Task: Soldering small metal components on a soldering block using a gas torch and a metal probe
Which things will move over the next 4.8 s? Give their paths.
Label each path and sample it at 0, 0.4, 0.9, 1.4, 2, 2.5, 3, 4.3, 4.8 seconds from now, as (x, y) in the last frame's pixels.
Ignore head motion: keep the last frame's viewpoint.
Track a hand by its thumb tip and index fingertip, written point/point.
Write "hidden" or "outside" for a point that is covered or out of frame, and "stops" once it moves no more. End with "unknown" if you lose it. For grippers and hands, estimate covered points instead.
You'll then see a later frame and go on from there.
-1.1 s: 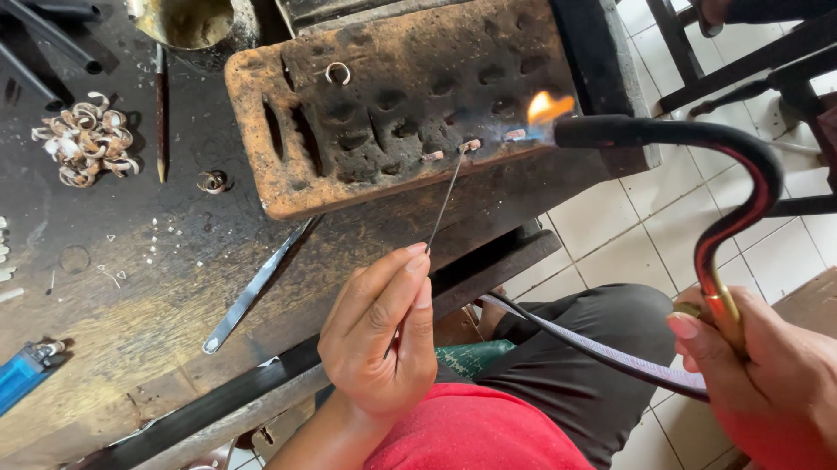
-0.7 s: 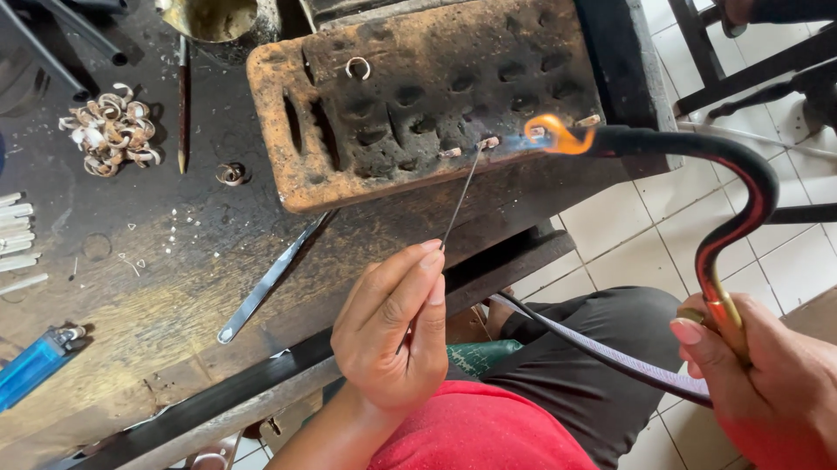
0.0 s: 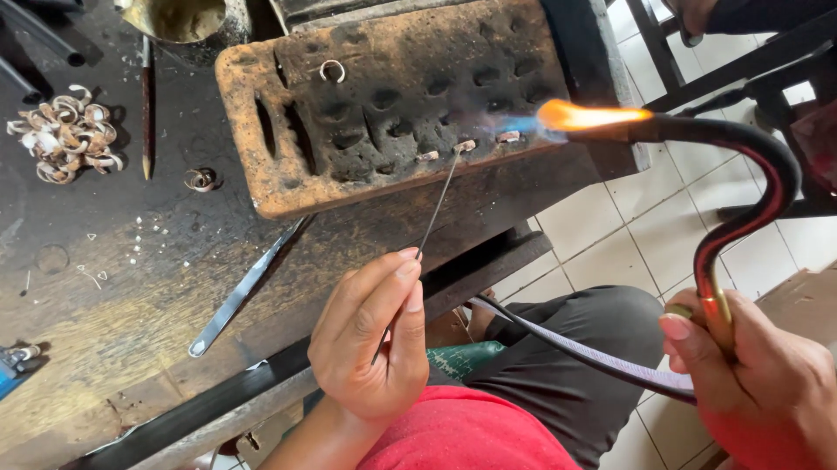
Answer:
gas torch with curved black neck and brass handle: (782, 183) (721, 195) (718, 196) (712, 201) (709, 201) (709, 202) (712, 197) (739, 192) (771, 191)
right hand: (680, 321)/(675, 329) (656, 325)/(658, 332) (654, 323)/(654, 323) (651, 324)/(651, 325) (650, 322)/(647, 331) (648, 319)/(646, 337) (649, 319)/(645, 332) (653, 318)/(650, 324) (663, 315)/(656, 329)

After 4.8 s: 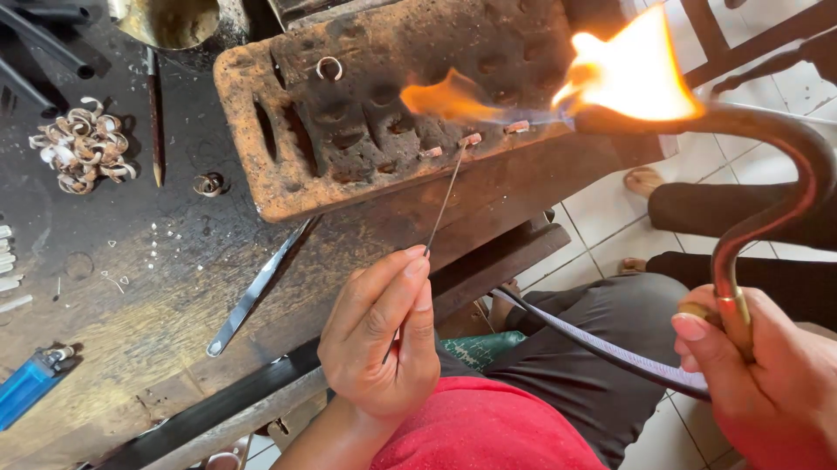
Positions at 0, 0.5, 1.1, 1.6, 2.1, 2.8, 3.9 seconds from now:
gas torch with curved black neck and brass handle: (817, 176) (752, 189) (767, 190) (757, 191) (751, 202) (795, 183) (742, 197)
right hand: (689, 313)/(682, 328) (678, 324)/(679, 330) (700, 331)/(699, 334) (699, 327)/(698, 343) (701, 333)/(705, 345) (709, 321)/(707, 343) (676, 323)/(673, 317)

